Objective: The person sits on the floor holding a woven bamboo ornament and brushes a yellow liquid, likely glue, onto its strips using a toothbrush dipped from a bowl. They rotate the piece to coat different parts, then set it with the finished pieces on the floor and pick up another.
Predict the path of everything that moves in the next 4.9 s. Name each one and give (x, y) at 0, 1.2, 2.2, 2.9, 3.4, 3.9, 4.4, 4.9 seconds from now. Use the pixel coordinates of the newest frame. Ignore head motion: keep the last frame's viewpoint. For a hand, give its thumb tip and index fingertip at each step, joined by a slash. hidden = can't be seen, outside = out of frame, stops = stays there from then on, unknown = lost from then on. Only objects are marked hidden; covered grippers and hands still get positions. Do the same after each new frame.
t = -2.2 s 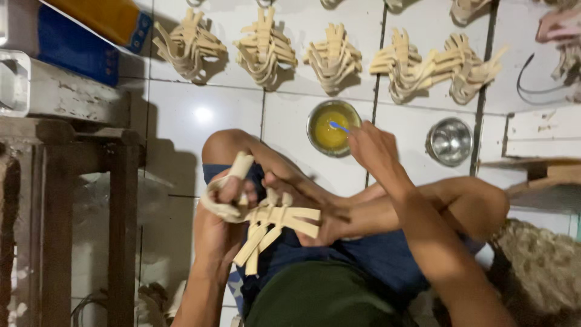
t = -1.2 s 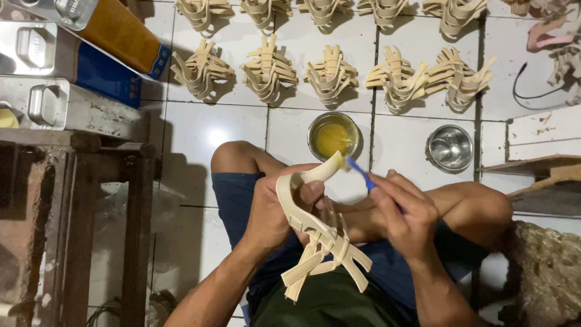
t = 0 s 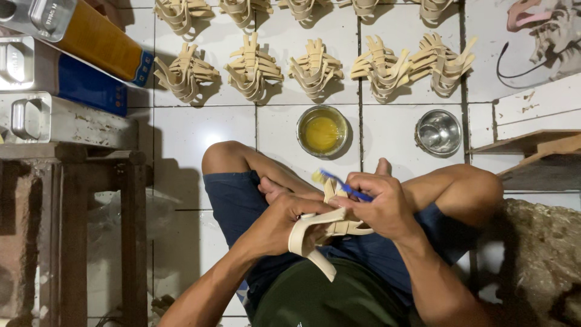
blue toothbrush: (343, 185) (362, 174) (365, 180) (372, 179) (381, 171) (348, 152) (369, 179) (364, 179)
cream woven strip piece: (325, 225) (321, 228) (312, 227) (307, 216) (319, 204) (303, 209) (301, 218) (300, 213)
left hand: (328, 236)/(339, 217) (321, 239)/(336, 214) (315, 245)/(333, 212) (315, 241)/(327, 195) (327, 211)/(331, 183) (320, 212)/(319, 191) (315, 214)/(322, 184) (311, 208)/(322, 180)
right hand: (334, 203)/(355, 203) (373, 194)/(364, 175) (382, 191)/(376, 174) (389, 192)/(382, 176) (360, 184)/(359, 180) (359, 179)/(347, 156) (379, 181)/(368, 166) (372, 187)/(363, 169)

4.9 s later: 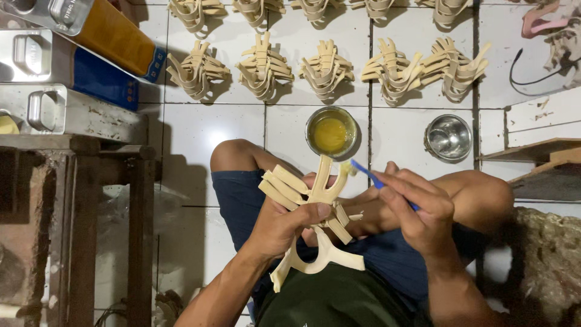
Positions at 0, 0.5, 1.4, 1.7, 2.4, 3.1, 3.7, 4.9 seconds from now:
blue toothbrush: (377, 182) (389, 161) (366, 166) (372, 175) (386, 172) (369, 187) (371, 182) (330, 132)
cream woven strip piece: (310, 213) (302, 197) (298, 196) (300, 195) (304, 193) (296, 187) (293, 183) (232, 179)
left hand: (323, 209)/(334, 181) (305, 183)/(315, 169) (311, 188)/(318, 177) (312, 185)/(314, 164) (318, 185)/(328, 178) (302, 175)/(302, 159) (300, 169)/(303, 143) (266, 183)/(270, 177)
right hand: (384, 190)/(376, 173) (401, 178)/(393, 163) (377, 186)/(372, 164) (381, 188)/(379, 170) (384, 194)/(366, 189) (377, 195)/(375, 181) (381, 193)/(379, 181) (333, 134)/(334, 132)

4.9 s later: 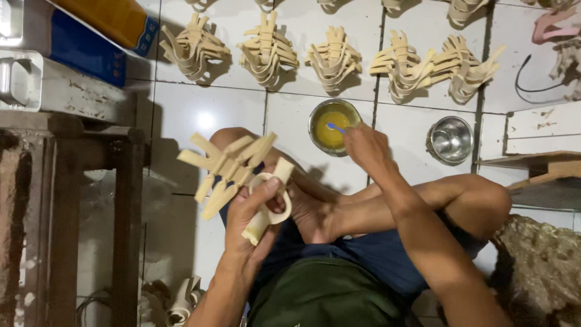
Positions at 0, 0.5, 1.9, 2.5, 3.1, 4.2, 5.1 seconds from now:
blue toothbrush: (338, 128) (406, 169) (322, 64) outside (296, 66) (171, 185) (192, 195)
cream woven strip piece: (241, 180) (274, 161) (319, 50) outside outside stops
left hand: (274, 183)/(277, 176) (330, 162)/(316, 151) (245, 112)/(235, 93) (230, 93)/(223, 82) (199, 102)/(198, 88) (166, 302)/(156, 288) (191, 323)/(170, 322)
right hand: (341, 130)/(342, 129) (420, 188)/(418, 171) (302, 69)/(302, 67) outside (278, 70)/(271, 71) (165, 205)/(169, 204) (194, 208)/(191, 212)

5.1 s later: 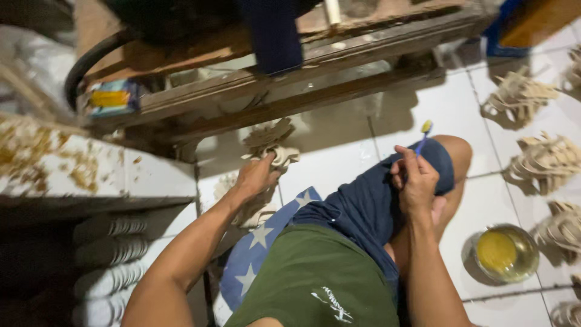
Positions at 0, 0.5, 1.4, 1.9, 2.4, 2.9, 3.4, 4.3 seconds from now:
blue toothbrush: (421, 144) (486, 181) (555, 269) (564, 229) outside (568, 314) outside outside
cream woven strip piece: (280, 158) (300, 154) (451, 112) (514, 187) (545, 253) (540, 287) (545, 296) (508, 324)
stack of cream woven strip pieces: (270, 143) (288, 139) (431, 112) (414, 121) stops
left hand: (282, 175)/(276, 156) (299, 168)/(293, 165) (459, 107)/(460, 107) (539, 162)/(541, 154) (573, 266)/(566, 259) (556, 294)/outside (550, 281)/(574, 271) (556, 321)/(543, 315)
right hand: (410, 149)/(396, 147) (473, 182)/(455, 175) (539, 264)/(525, 252) (527, 210)/(532, 203) outside/(562, 271) (558, 322)/(531, 293) outside (548, 312)/(567, 320)

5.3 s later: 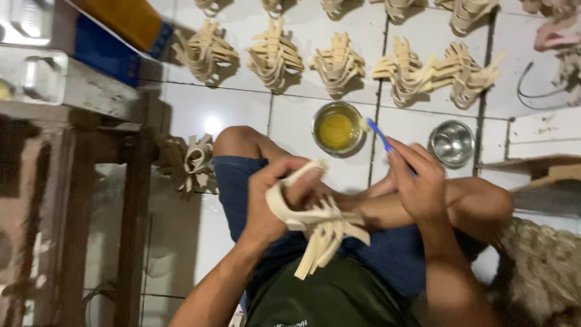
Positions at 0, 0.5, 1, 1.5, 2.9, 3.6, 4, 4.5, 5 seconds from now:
blue toothbrush: (381, 138) (351, 130) (393, 163) (384, 163) (393, 166) (450, 172) (448, 175) (413, 170) (425, 173)
cream woven strip piece: (315, 218) (274, 193) (333, 198) (332, 209) (338, 202) (354, 206) (346, 216) (341, 193) (349, 185)
left hand: (313, 174)/(317, 172) (265, 161)/(272, 151) (332, 159)/(341, 153) (337, 171)/(344, 162) (344, 201)/(343, 204) (353, 215)/(361, 199) (335, 216)/(341, 198) (343, 194)/(338, 206) (329, 188)/(325, 168)
right hand: (388, 156)/(385, 137) (363, 139)/(359, 133) (404, 175)/(400, 159) (397, 177)/(394, 161) (370, 187)/(370, 180) (427, 184)/(409, 177) (430, 190)/(410, 174) (381, 186)/(384, 184) (386, 185)/(390, 185)

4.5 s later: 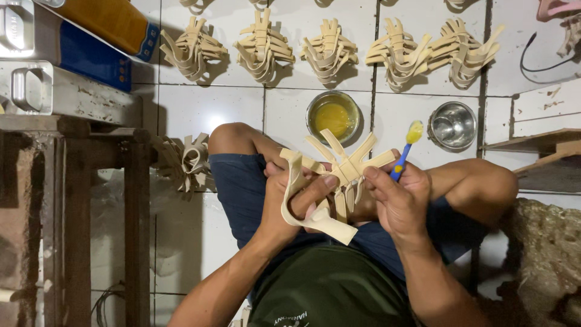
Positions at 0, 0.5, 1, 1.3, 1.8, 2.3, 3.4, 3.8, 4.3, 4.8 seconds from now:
blue toothbrush: (405, 153) (418, 155) (397, 155) (403, 183) (383, 168) (374, 171) (366, 174) (383, 148) (382, 168) (405, 161)
cream woven strip piece: (331, 182) (339, 172) (333, 193) (332, 210) (335, 225) (319, 231) (310, 217) (309, 213) (310, 201) (322, 194)
left hand: (331, 182)/(328, 195) (316, 176)/(313, 157) (323, 184)/(324, 169) (327, 224)/(330, 202) (337, 234)/(356, 214) (318, 244)/(345, 223) (316, 231)/(336, 201) (314, 228)/(335, 197) (314, 218)/(329, 183) (326, 207)/(333, 170)
right hand: (373, 172)/(376, 169) (379, 171)/(383, 170) (395, 179)/(378, 177) (374, 195)/(376, 193) (366, 188)/(368, 179) (396, 181)/(384, 163) (391, 188)/(383, 171) (403, 170)/(400, 153) (395, 180)/(392, 163) (381, 176)/(379, 168)

